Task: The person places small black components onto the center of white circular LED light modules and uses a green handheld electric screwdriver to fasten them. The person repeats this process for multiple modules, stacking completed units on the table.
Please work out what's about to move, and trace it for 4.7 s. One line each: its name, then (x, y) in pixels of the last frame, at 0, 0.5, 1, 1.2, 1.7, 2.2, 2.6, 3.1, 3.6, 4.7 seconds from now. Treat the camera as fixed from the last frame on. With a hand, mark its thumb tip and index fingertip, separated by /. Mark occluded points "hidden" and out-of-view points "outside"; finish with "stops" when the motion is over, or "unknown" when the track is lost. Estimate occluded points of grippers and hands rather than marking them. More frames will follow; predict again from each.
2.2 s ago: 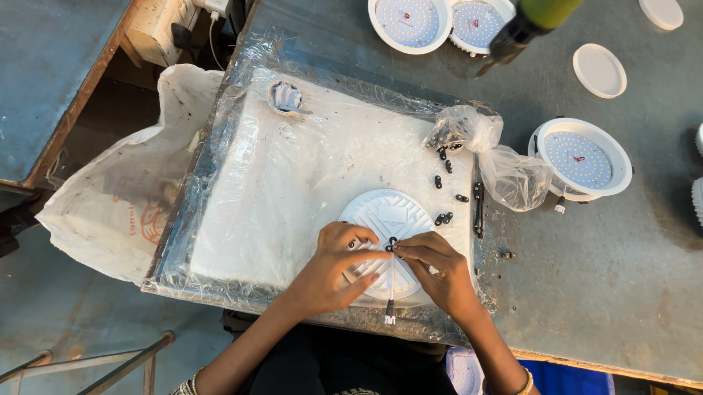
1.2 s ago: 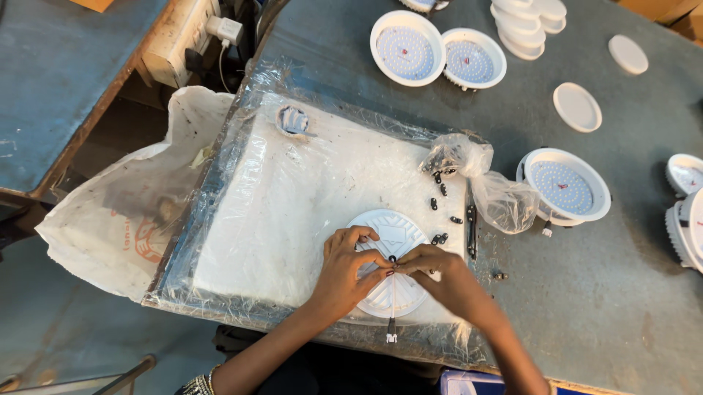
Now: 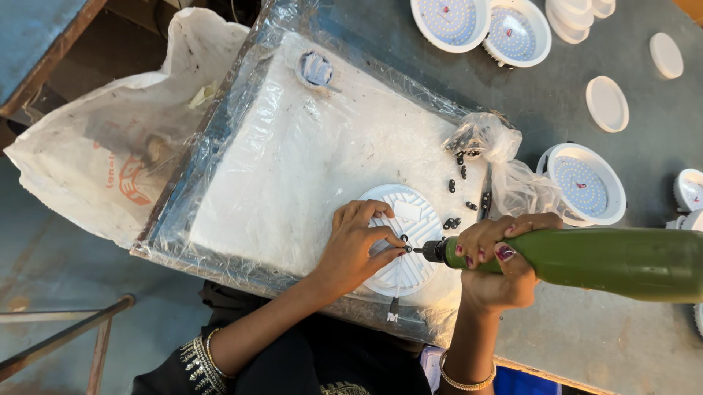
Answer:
green electric screwdriver: (571, 259) (552, 258) (543, 262) (540, 263) (542, 261) (541, 260) (545, 259) (542, 252) (532, 255) (545, 251)
left hand: (401, 257)/(397, 249) (403, 257)/(400, 248) (405, 258)/(401, 249) (404, 258)/(402, 250) (404, 257)/(401, 249) (405, 257)/(401, 250) (404, 257)/(402, 249) (401, 257)/(401, 248) (379, 238)/(397, 228) (379, 235)/(391, 221)
right hand: (509, 250)/(518, 232) (507, 251)/(513, 232) (509, 252)/(517, 235) (510, 252)/(518, 235) (507, 251)/(515, 234) (506, 252)/(514, 233) (501, 253)/(510, 235) (498, 246)/(504, 228) (487, 240)/(500, 228) (499, 239)/(511, 228)

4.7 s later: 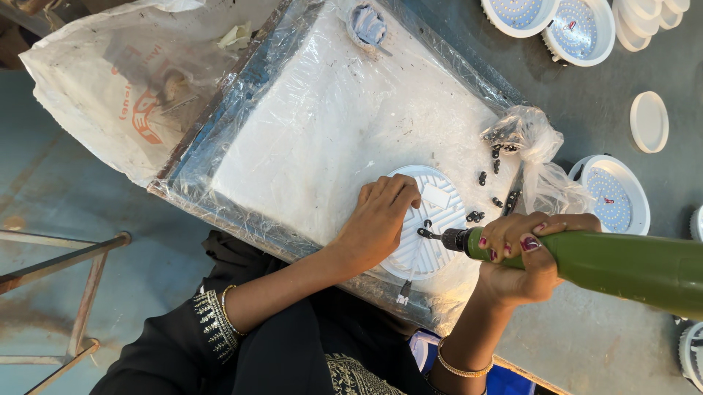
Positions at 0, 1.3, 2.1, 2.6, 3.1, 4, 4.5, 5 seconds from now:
green electric screwdriver: (577, 261) (600, 248) (581, 253) (665, 203) outside stops
white round LED module: (416, 222) (417, 220) (416, 223) (412, 222) (470, 201) (507, 1) outside outside
white round LED module: (520, 11) (520, 11) (520, 11) (520, 11) (520, 11) (520, 11) outside outside
left hand: (398, 215)/(415, 204) (399, 213)/(413, 203) (399, 217)/(414, 205) (404, 282)/(415, 283) (483, 159)/(493, 159) (291, 135)/(281, 98) unknown
right hand: (533, 241)/(548, 232) (523, 232)/(542, 222) (505, 233)/(522, 223) (639, 206)/(644, 196) (486, 237)/(497, 184) (523, 16)/(526, 16) outside (571, 69)/(567, 62)

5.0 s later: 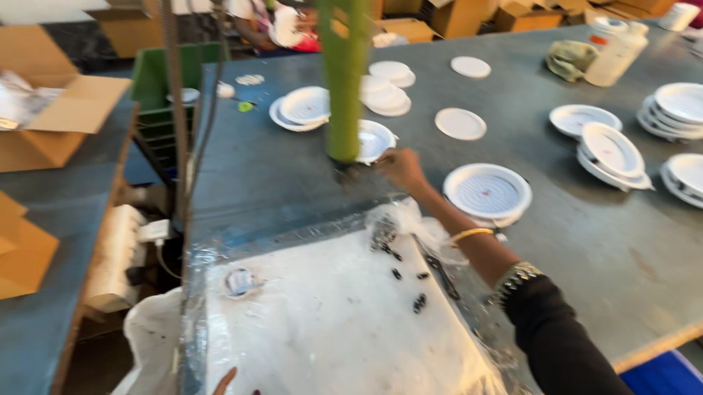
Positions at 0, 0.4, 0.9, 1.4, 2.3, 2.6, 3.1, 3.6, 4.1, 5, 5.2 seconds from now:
white round LED module: (488, 191) (492, 193) (523, 179) (425, 338) (381, 367) (380, 370) (375, 367) (358, 360) (368, 366) (381, 362) (382, 362)
small black cable clamp: hidden hidden hidden hidden hidden hidden hidden hidden hidden (437, 292) (412, 342)
left hand: (254, 377)/(243, 361) (261, 384)/(246, 365) outside/(491, 394) outside/(557, 383) outside/(338, 355) outside/(335, 358) (328, 379)/(334, 335) outside/(342, 370) outside/(369, 383) outside/(391, 378) outside/(394, 379)
right hand: (388, 157)/(383, 156) (514, 194)/(522, 203) (548, 173)/(552, 167) (459, 284)/(460, 281) outside (408, 391)/(402, 372) outside/(399, 388) outside (466, 314)/(457, 301) (443, 298)/(438, 288) (426, 342)/(413, 333)

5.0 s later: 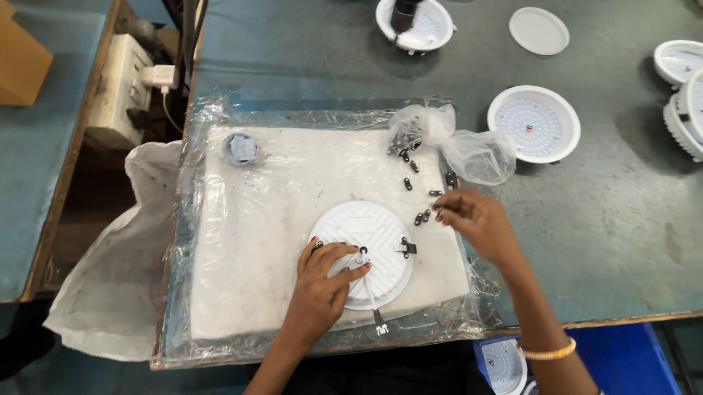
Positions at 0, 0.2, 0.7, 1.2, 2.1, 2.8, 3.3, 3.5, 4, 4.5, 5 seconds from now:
green electric screwdriver: (404, 13) (404, 13) (404, 13) (404, 13) (404, 13) (404, 13) outside (431, 98) (460, 212) (450, 219) (454, 219)
small black cable clamp: (436, 208) (395, 246) (369, 255) (364, 255) (366, 258) (371, 255) (373, 254) stops
left hand: (345, 279)/(366, 270) (347, 281)/(369, 272) (349, 281)/(369, 272) (349, 281)/(368, 271) (359, 267)/(359, 259) (365, 263)/(365, 258) (369, 261)/(365, 257) (369, 260)/(365, 257) (374, 262)/(370, 256) stops
right hand: (441, 215)/(438, 205) (409, 249)/(400, 239) (380, 258)/(371, 249) (376, 263)/(371, 252) (382, 266)/(374, 258) (402, 133)/(395, 108) outside (529, 102)/(438, 79) (513, 232)/(465, 192) (503, 244)/(457, 194) (503, 240)/(453, 191)

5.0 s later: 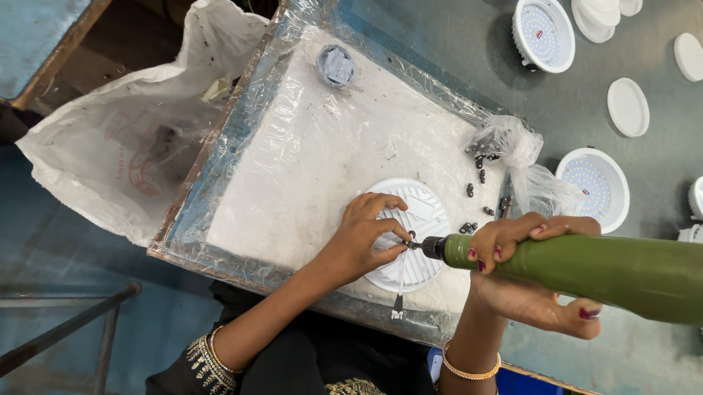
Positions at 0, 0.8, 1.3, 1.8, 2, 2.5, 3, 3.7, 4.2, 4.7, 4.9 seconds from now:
green electric screwdriver: (571, 269) (556, 269) (556, 258) (570, 264) (572, 265) (563, 264) (572, 260) outside stops
white round LED module: (401, 235) (401, 231) (399, 231) (398, 243) (398, 242) (400, 239) (400, 248) (429, 259) (444, 107) outside outside
left hand: (402, 252)/(401, 243) (403, 253)/(403, 245) (392, 226)/(404, 196) (394, 215)/(394, 179) (395, 216)/(394, 180) (396, 217)/(394, 182) (394, 216)/(395, 182) (413, 236)/(421, 231) (352, 135)/(334, 79) (205, 134)/(178, 104) (180, 106)/(175, 84)
right hand: (606, 310)/(547, 232) (518, 263)/(530, 235) (502, 250)/(517, 220) (513, 247)/(536, 228) (523, 247)/(542, 233) (515, 253)/(526, 232) (515, 237)/(536, 223) (508, 210)/(536, 165) (458, 92)/(457, 91) (501, 17)/(505, 10) (569, 83)/(606, 63)

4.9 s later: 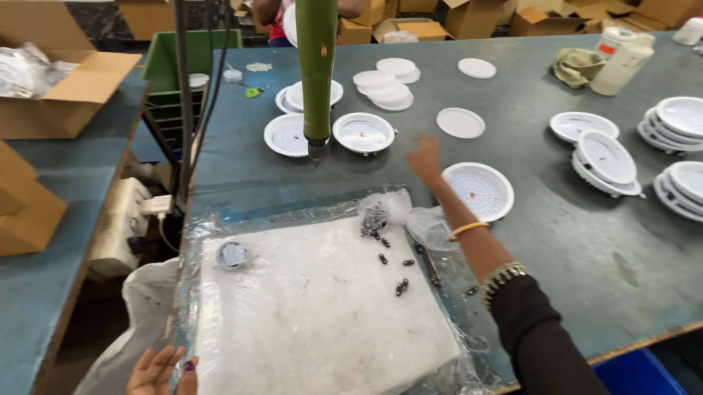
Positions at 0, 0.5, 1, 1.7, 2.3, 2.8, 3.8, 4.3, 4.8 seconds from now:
white round LED module: (478, 192) (485, 191) (404, 341) (355, 362) (351, 343) stops
small black cable clamp: hidden (388, 244) (388, 244) (388, 244) (388, 244) (388, 244) (388, 244) (382, 304) (356, 347)
left hand: (154, 357)/(146, 341) (237, 354)/(220, 332) (331, 326)/(353, 309) (327, 354)/(312, 317) (338, 307)/(322, 267) outside/(361, 335) (366, 362)/(364, 352) (369, 360)/(348, 321) (375, 360)/(337, 313)
right hand: (402, 145)/(409, 122) (508, 182)/(517, 175) (455, 325)/(476, 333) (386, 359)/(375, 340) (381, 346)/(370, 339) (374, 376)/(364, 364) (401, 248)/(403, 243) (392, 307)/(386, 298) (375, 350)/(367, 340)

